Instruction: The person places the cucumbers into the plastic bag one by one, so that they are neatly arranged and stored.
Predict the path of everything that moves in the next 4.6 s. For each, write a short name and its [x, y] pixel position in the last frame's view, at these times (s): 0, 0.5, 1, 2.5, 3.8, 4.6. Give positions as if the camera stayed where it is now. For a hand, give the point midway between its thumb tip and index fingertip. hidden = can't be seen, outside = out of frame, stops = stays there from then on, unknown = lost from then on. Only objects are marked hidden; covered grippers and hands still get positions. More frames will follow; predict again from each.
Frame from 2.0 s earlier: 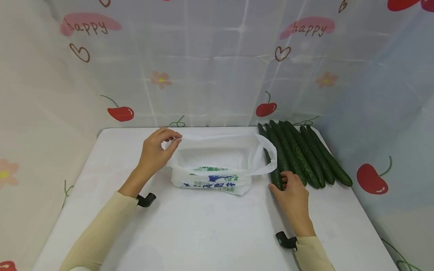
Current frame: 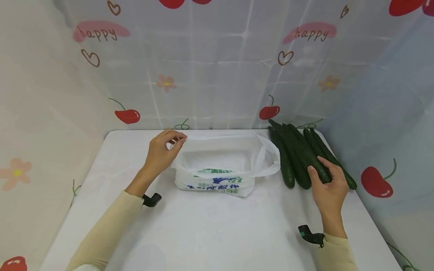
dark green cucumber: [302, 151] [308, 148] [303, 148] [239, 153] [222, 156] [223, 159]
right hand: [316, 162] [327, 161] [327, 164] [264, 157] [243, 153] [245, 159]

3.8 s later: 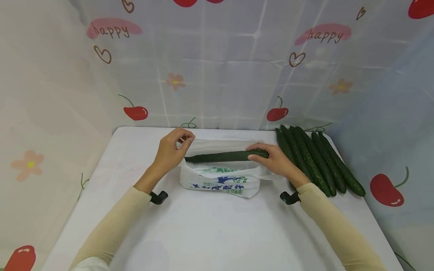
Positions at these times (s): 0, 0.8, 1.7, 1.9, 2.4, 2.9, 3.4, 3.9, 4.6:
right hand: [250, 155] [252, 161] [258, 162] [269, 155] [304, 153] [300, 165] [297, 167] [291, 169] [293, 167]

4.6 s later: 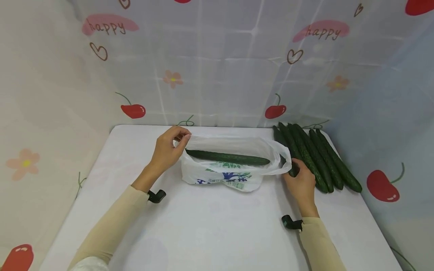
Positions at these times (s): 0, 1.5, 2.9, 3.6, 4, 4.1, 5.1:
dark green cucumber: [286, 154] [306, 146] [283, 147] [253, 155] [241, 154] [240, 154] [222, 150]
right hand: [290, 164] [321, 156] [308, 159] [279, 163] [264, 159] [261, 158] [240, 151]

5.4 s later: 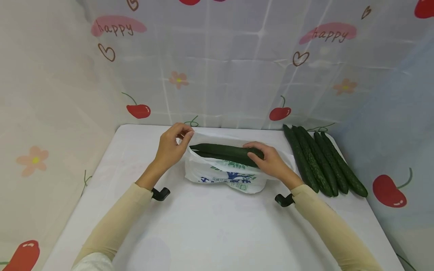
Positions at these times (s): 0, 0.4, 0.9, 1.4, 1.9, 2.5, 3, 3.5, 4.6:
dark green cucumber: [300, 157] [300, 157] [300, 157] [300, 157] [300, 157] [304, 161] [298, 160] [299, 160] [310, 156]
left hand: [194, 133] [193, 133] [197, 133] [196, 129] [203, 131] stops
right hand: [248, 152] [249, 158] [251, 158] [274, 154] [310, 155] [308, 172] [302, 172] [305, 171] [319, 168]

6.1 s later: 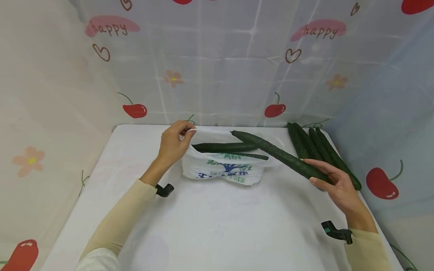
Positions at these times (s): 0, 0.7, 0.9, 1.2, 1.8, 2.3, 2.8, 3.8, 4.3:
dark green cucumber: [283, 156] [255, 152] [248, 152] [242, 157] [232, 159] [229, 158] [230, 155] [235, 157] [235, 157]
right hand: [311, 170] [281, 158] [273, 156] [264, 158] [247, 158] [247, 156] [249, 158] [281, 155] [304, 158]

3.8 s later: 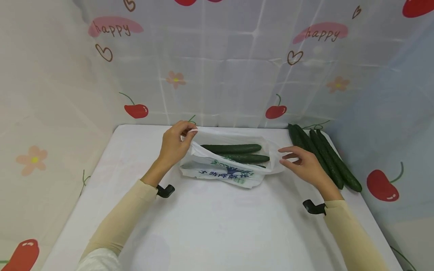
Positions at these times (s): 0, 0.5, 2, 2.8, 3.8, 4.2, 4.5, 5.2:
dark green cucumber: [300, 147] [300, 147] [303, 154] [301, 154] [304, 152] [308, 154] [307, 153] [297, 163]
right hand: [282, 156] [305, 159] [311, 165] [310, 168] [316, 166] [323, 169] [325, 172] [318, 178]

